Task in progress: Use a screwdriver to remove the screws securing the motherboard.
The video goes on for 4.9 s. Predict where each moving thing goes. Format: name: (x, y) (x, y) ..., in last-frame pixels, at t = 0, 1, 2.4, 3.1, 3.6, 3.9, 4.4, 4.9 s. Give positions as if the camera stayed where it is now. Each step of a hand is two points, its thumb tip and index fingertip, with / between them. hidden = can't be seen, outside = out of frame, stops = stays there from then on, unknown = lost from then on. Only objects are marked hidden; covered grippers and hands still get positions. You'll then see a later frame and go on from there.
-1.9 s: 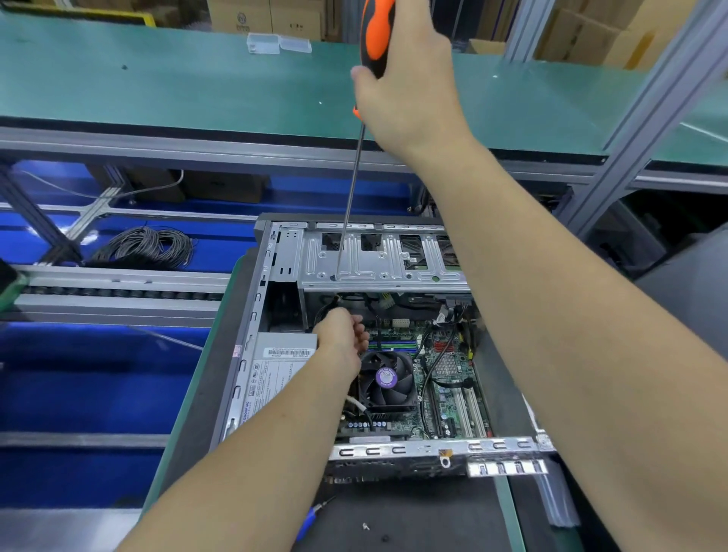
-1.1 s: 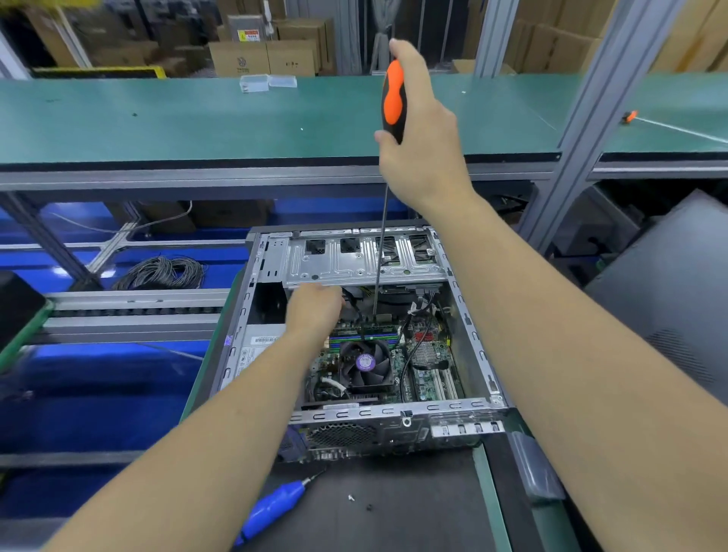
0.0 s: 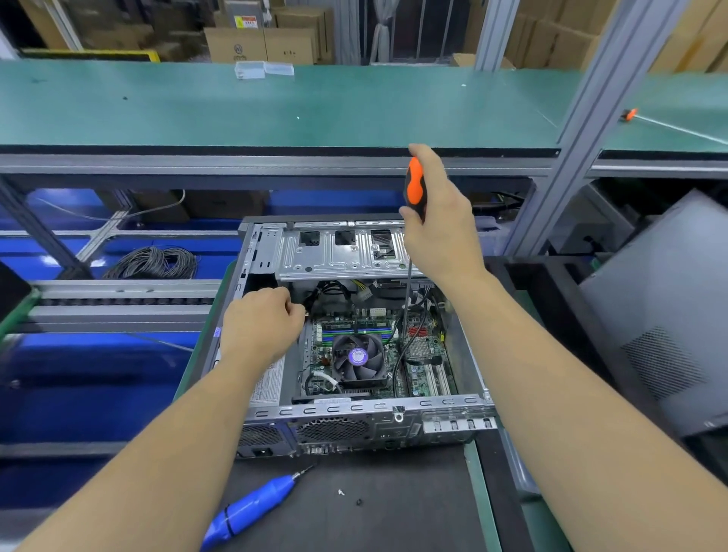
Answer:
long screwdriver with orange and black handle: (412, 233) (419, 233) (434, 223) (434, 225) (441, 230) (443, 231) (429, 234) (417, 238)
thin black cable: (400, 355) (400, 355) (403, 336) (388, 339) (388, 340) (389, 341) (391, 343) (399, 352)
left hand: (287, 305)/(278, 321) (288, 304)/(279, 321) (403, 335)/(389, 346) (360, 309)/(360, 306) (372, 313)/(368, 312) (370, 311)/(366, 308) (377, 321)/(376, 321) (376, 366)/(370, 376)
right hand: (408, 213)/(414, 147) (415, 215)/(425, 153) (431, 202)/(445, 143) (432, 201)/(447, 142) (439, 206)/(459, 149) (441, 207)/(461, 150) (414, 164)/(447, 174) (396, 199)/(396, 193)

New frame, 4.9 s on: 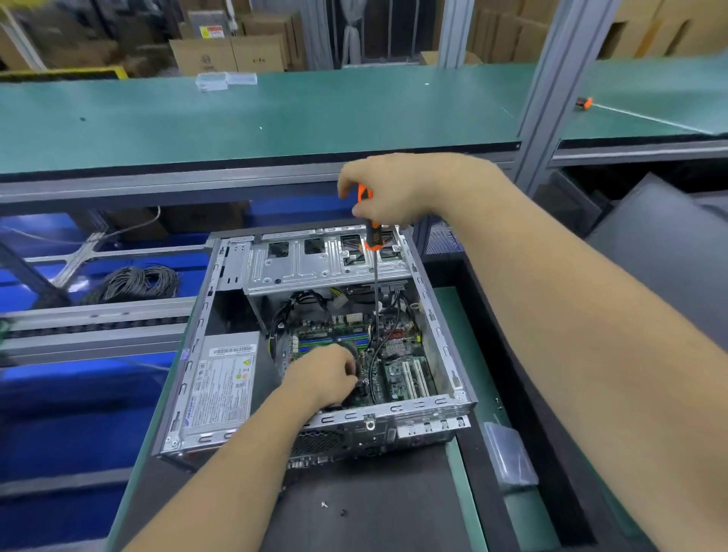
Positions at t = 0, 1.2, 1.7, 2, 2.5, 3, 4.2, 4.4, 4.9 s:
long screwdriver with orange and black handle: (374, 244) (387, 242) (384, 252) (384, 243) (380, 246) (395, 241) (385, 239) (380, 245) (380, 242)
left hand: (351, 373)/(346, 383) (367, 374)/(329, 337) (366, 371)/(329, 333) (367, 371)/(329, 332) (366, 373)/(330, 334) (366, 373)/(330, 331) (390, 243)/(392, 232) (372, 224)/(385, 236) (381, 228)/(389, 235)
right hand: (349, 207)/(350, 201) (365, 204)/(380, 198) (373, 221)/(372, 215) (357, 200)/(379, 199) (369, 213)/(369, 211) (376, 195)/(405, 200) (363, 197)/(373, 200) (337, 180)/(362, 192) (380, 177)/(376, 187)

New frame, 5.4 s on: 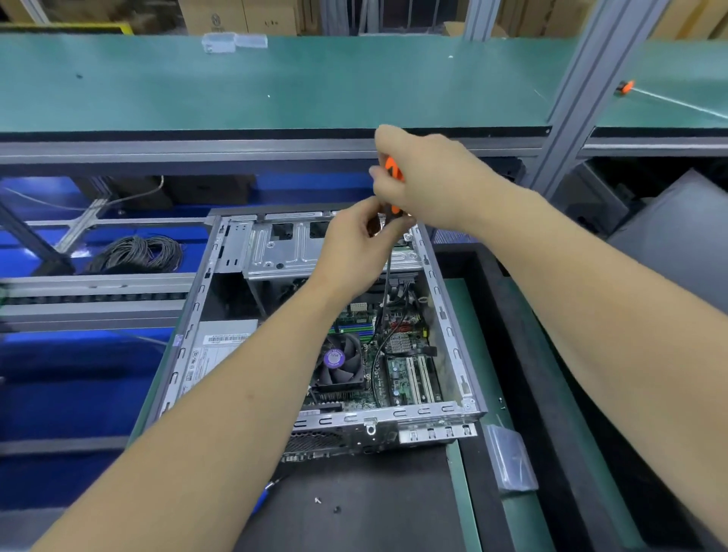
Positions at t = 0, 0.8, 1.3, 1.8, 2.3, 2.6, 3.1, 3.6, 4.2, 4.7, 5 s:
long screwdriver with orange and black handle: (391, 228) (409, 240) (418, 225) (392, 222) (392, 223) (388, 229) (395, 231) (391, 231) (394, 232) (400, 232) (393, 234)
thin black cable: (377, 352) (378, 349) (389, 343) (372, 342) (370, 344) (369, 345) (370, 343) (369, 344) (370, 344) (372, 345) (383, 344)
left hand: (410, 213)/(404, 224) (363, 332)/(365, 333) (388, 344)/(390, 339) (378, 356)/(360, 370) (361, 335)/(347, 349) (363, 333)/(352, 348) (364, 333)/(353, 346) (362, 332)/(354, 345) (363, 332)/(355, 346) (365, 337)/(355, 352) (387, 355)/(364, 367)
right hand: (374, 166)/(395, 164) (422, 131)/(419, 185) (420, 127)/(413, 168) (387, 177)/(372, 173) (361, 184)/(394, 185) (362, 186)/(385, 190) (371, 185)/(398, 190) (363, 190)/(397, 194) (370, 192)/(401, 196) (379, 201)/(413, 198) (358, 202)/(392, 198)

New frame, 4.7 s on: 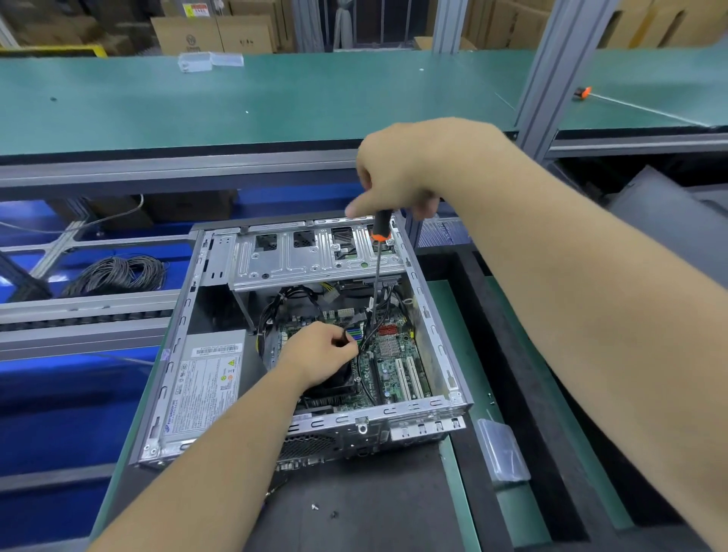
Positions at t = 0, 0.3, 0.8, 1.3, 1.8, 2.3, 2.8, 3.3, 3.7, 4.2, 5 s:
long screwdriver with orange and black handle: (380, 234) (373, 237) (372, 238) (377, 237) (377, 234) (376, 235) (374, 237) (378, 236) (387, 229) (401, 192) (393, 160)
thin black cable: (361, 348) (371, 346) (414, 351) (386, 356) (382, 355) (379, 361) stops
left hand: (353, 340)/(344, 356) (375, 356)/(354, 370) (406, 375)/(420, 358) (371, 381)/(373, 384) (375, 387)/(374, 388) (325, 350)/(326, 351) (328, 349)/(327, 352) (326, 348)/(326, 350) (325, 341)/(327, 345) (363, 336)/(350, 319) (305, 316)/(310, 332)
right hand: (358, 206)/(390, 202) (338, 208)/(370, 203) (351, 202)/(370, 204) (367, 193)/(360, 200) (343, 199)/(380, 197) (354, 210)/(359, 195) (358, 199)/(352, 198) (356, 199)/(375, 196) (377, 187)/(379, 188) (392, 133)/(398, 127) (389, 85)/(410, 82)

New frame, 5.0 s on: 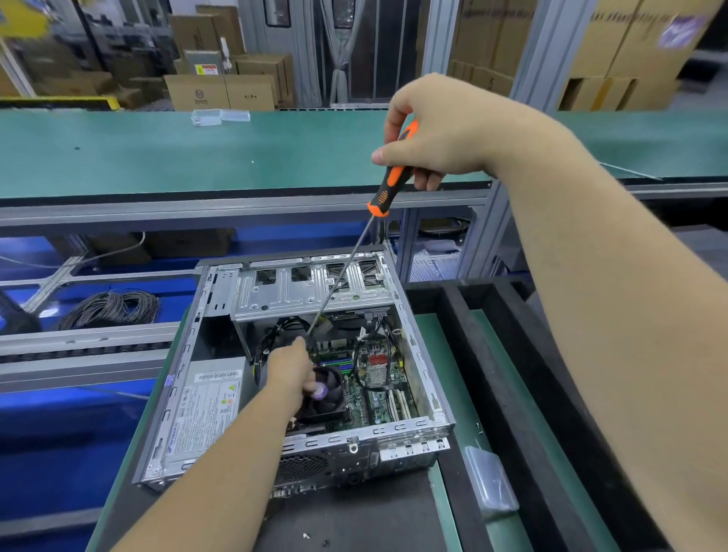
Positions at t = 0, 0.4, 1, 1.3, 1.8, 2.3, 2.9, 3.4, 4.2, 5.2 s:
long screwdriver with orange and black handle: (379, 208) (403, 235) (405, 265) (401, 267) (400, 268) (400, 267) (400, 266) (398, 267) (394, 278) (385, 274)
thin black cable: (370, 388) (370, 388) (378, 373) stops
left hand: (301, 345)/(305, 359) (330, 360)/(338, 374) (368, 392)/(377, 392) (366, 398)/(369, 401) stops
right hand: (375, 152)/(391, 149) (395, 186)/(406, 194) (399, 224)/(400, 223) (393, 225)/(394, 225) (393, 226)/(392, 227) (395, 224)/(394, 224) (393, 226)/(394, 226) (393, 228)/(392, 229) (381, 250)/(376, 253) (374, 257)/(368, 247)

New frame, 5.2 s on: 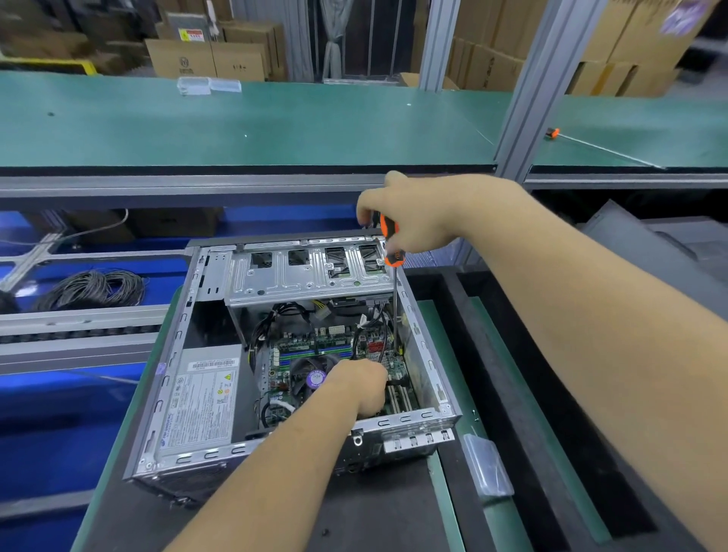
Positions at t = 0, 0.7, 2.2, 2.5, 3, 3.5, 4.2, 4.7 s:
long screwdriver with orange and black handle: (394, 261) (413, 262) (406, 257) (408, 260) (410, 261) (408, 258) stops
left hand: (370, 385)/(368, 391) (368, 386)/(368, 392) (369, 387)/(367, 393) (368, 386)/(367, 392) (369, 383)/(367, 388) (370, 382)/(367, 388) (361, 344)/(377, 328) (359, 358)/(374, 349)
right hand: (383, 242)/(375, 231) (383, 228)/(430, 226) (396, 243)/(398, 230) (401, 235)/(392, 233) (397, 233)/(407, 232) (388, 224)/(408, 227) (403, 229)/(391, 226) (389, 221)/(387, 220)

